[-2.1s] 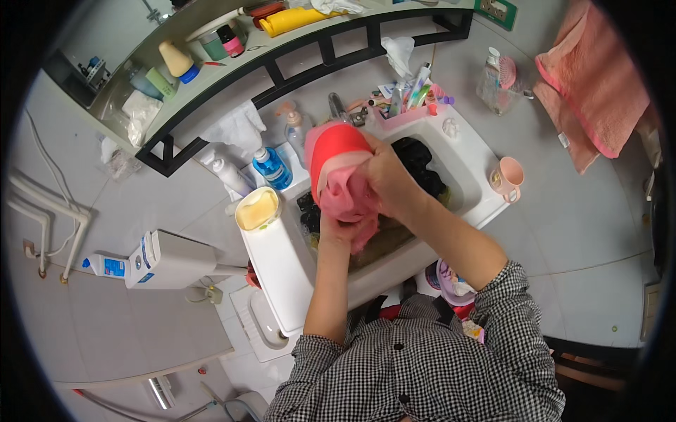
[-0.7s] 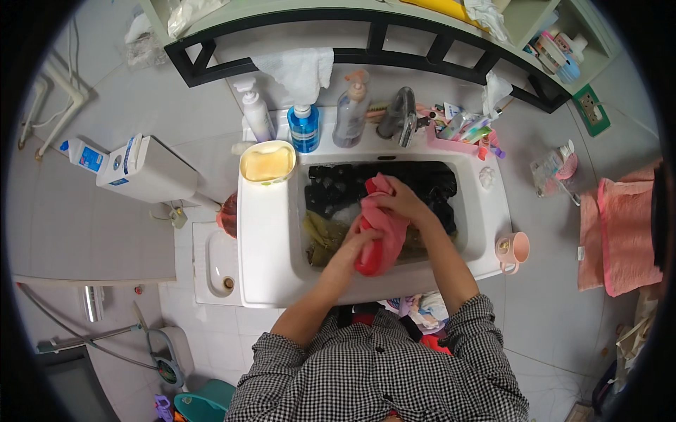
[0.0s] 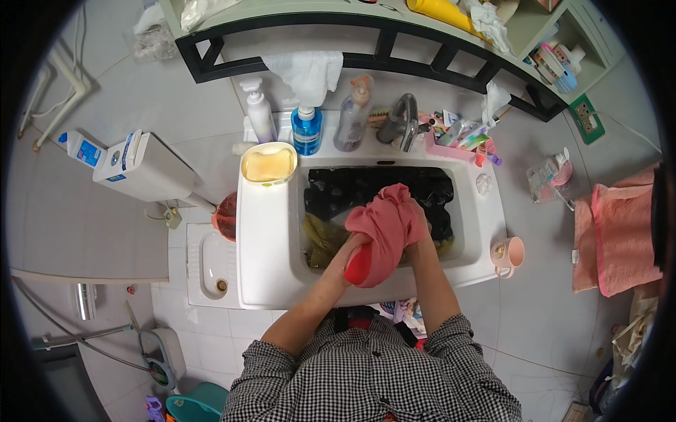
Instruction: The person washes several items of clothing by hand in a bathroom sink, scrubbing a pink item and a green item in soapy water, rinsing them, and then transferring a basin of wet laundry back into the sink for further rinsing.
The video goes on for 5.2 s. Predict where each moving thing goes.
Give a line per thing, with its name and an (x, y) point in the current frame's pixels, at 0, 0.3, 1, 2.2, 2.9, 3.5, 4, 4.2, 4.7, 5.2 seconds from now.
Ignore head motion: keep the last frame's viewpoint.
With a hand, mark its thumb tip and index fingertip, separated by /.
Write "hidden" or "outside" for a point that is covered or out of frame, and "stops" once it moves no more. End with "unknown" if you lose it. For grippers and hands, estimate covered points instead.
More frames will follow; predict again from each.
pink garment with red band: (381, 232) (375, 231) (366, 233) (349, 256) (340, 259) (396, 332) (392, 373) (392, 373) (392, 373) hidden
olive green garment: (324, 237) (324, 237) (324, 237) (324, 237) (324, 237) (324, 237) (324, 237) (324, 237) (369, 245) (369, 248)
small beige sock: hidden (420, 229) (420, 229) (420, 229) (420, 229) (420, 229) (420, 229) (420, 229) (420, 229) (368, 233)
left hand: (364, 232)/(377, 225) (368, 240)/(356, 217) (360, 239)/(348, 205) (362, 277)/(371, 262) (356, 299)/(364, 298) (423, 331)/(421, 316) (413, 344)/(414, 330) (423, 323)/(427, 312) (348, 256)/(345, 235) (357, 238)/(356, 237)
right hand: (402, 195)/(387, 193) (396, 205)/(381, 199) (388, 211)/(390, 203) (375, 219)/(367, 220) (338, 239)/(342, 236) (445, 351)/(442, 345) (406, 383)/(398, 384) (406, 361)/(405, 359) (420, 266)/(421, 260) (368, 239)/(367, 235)

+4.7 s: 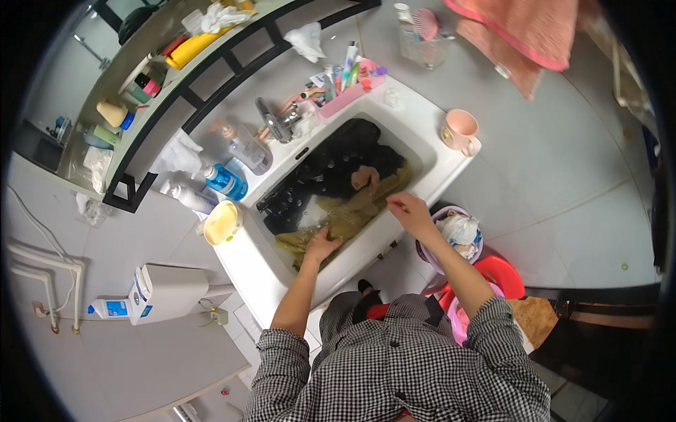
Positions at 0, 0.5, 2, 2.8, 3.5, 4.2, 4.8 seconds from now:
olive green garment: (336, 222) (317, 229) stops
small beige sock: (365, 177) (326, 213) (333, 197) (337, 189) (340, 186) hidden hidden
left hand: (338, 242)/(328, 228) (328, 223)/(330, 222) (339, 200)/(339, 203) (343, 197)/(341, 205) (333, 200)/(330, 192) (336, 197)/(335, 195) (335, 194)/(327, 185)
right hand: (392, 205)/(390, 200) (335, 217)/(334, 215) (335, 194)/(335, 204) (336, 186)/(337, 194) (334, 187)/(334, 197) (335, 190)/(335, 199) (330, 190)/(328, 191)

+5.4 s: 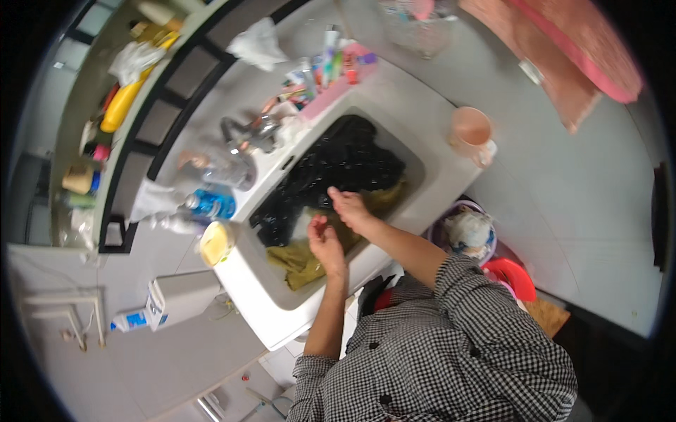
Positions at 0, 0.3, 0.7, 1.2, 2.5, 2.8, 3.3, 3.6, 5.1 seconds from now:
olive green garment: (301, 262) (301, 262) (301, 262) (301, 262) (307, 233) (323, 226) (329, 217) (324, 229) (189, 226)
left hand: (325, 227)/(317, 217) (344, 221)/(338, 206) (443, 228)/(448, 209) (398, 213)/(399, 199) (229, 243)/(233, 242) (292, 236)/(281, 233) (315, 216)/(309, 218) (297, 223)/(281, 226) (104, 241)/(108, 227)
right hand: (328, 188)/(332, 207) (331, 192)/(333, 208) (468, 237)/(468, 232) (459, 262)/(457, 264) (342, 215)/(339, 202) (337, 201)/(335, 193) (333, 198)/(328, 201) (329, 199)/(333, 197) (230, 110)/(209, 98)

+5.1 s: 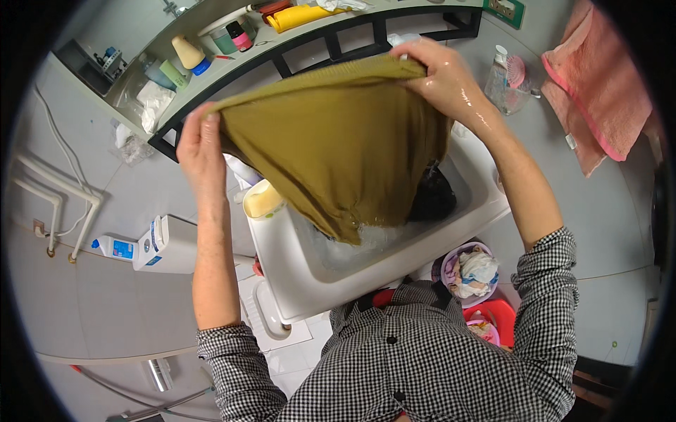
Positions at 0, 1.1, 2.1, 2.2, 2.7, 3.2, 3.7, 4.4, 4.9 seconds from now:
olive green garment: (338, 142) (366, 224) (367, 224) (373, 226) (373, 226) (376, 214) (351, 139) (373, 196) (335, 183)
left hand: (207, 113)/(214, 106) (359, 232)/(356, 216) (334, 214)/(323, 209) (353, 218)/(341, 211) (346, 217)/(341, 212) (338, 210)/(334, 203) (271, 118)/(273, 120) (342, 185)/(345, 174) (273, 146)/(278, 141)
right hand: (408, 83)/(397, 65) (386, 215)/(376, 199) (392, 200)/(392, 201) (390, 201)/(388, 204) (394, 200)/(390, 200) (417, 186)/(420, 172) (424, 74)/(415, 59) (360, 220)/(377, 177) (360, 212)/(365, 195)

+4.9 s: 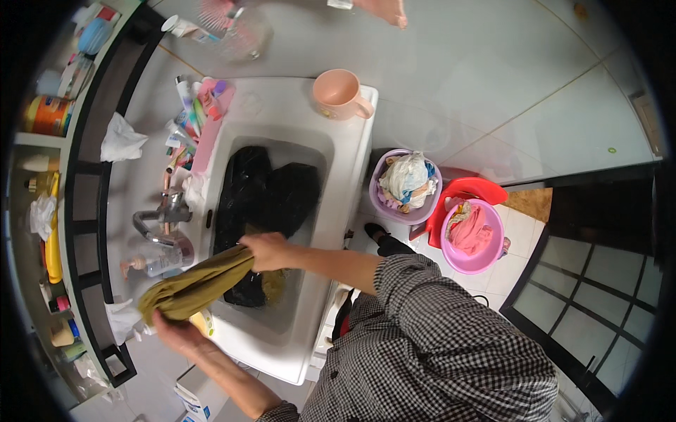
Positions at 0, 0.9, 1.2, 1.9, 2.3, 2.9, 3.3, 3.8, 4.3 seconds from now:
olive green garment: (206, 282) (252, 296) (259, 276) (287, 273) (269, 278) (288, 266) (234, 268) (219, 275) (240, 270)
left hand: (149, 312)/(149, 297) (232, 296)/(236, 279) (235, 271)/(245, 255) (276, 244)/(270, 240) (266, 259)/(251, 243) (275, 242)/(268, 245) (238, 261)/(216, 252) (232, 315)/(242, 293) (231, 299)/(229, 297)
right hand: (250, 267)/(242, 247) (292, 318)/(252, 320) (226, 233)/(219, 227) (243, 256)/(243, 251) (228, 261)/(212, 247) (227, 259)/(235, 256) (242, 293)/(219, 257) (231, 290)/(204, 262) (234, 254)/(231, 245)

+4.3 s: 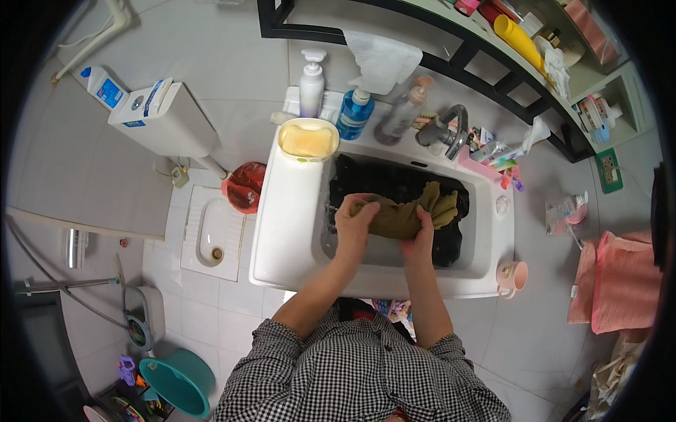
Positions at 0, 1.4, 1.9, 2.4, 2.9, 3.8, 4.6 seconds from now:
olive green garment: (401, 216) (356, 210) (367, 210) (441, 335) (388, 375) hidden hidden
black garment: (396, 186) (396, 186) (396, 186) (396, 186) (396, 186) (421, 211) (425, 210)
left hand: (371, 206)/(369, 201) (407, 265)/(411, 260) (390, 269)/(395, 262) (447, 322)/(448, 319) (396, 361)/(394, 347) (333, 229)/(336, 207) (379, 231)/(373, 206)
right hand: (415, 210)/(412, 200) (356, 230)/(354, 202) (373, 230)/(385, 200) (448, 335)/(442, 326) (396, 382)/(379, 377) (435, 234)/(448, 229) (435, 220)/(456, 212)

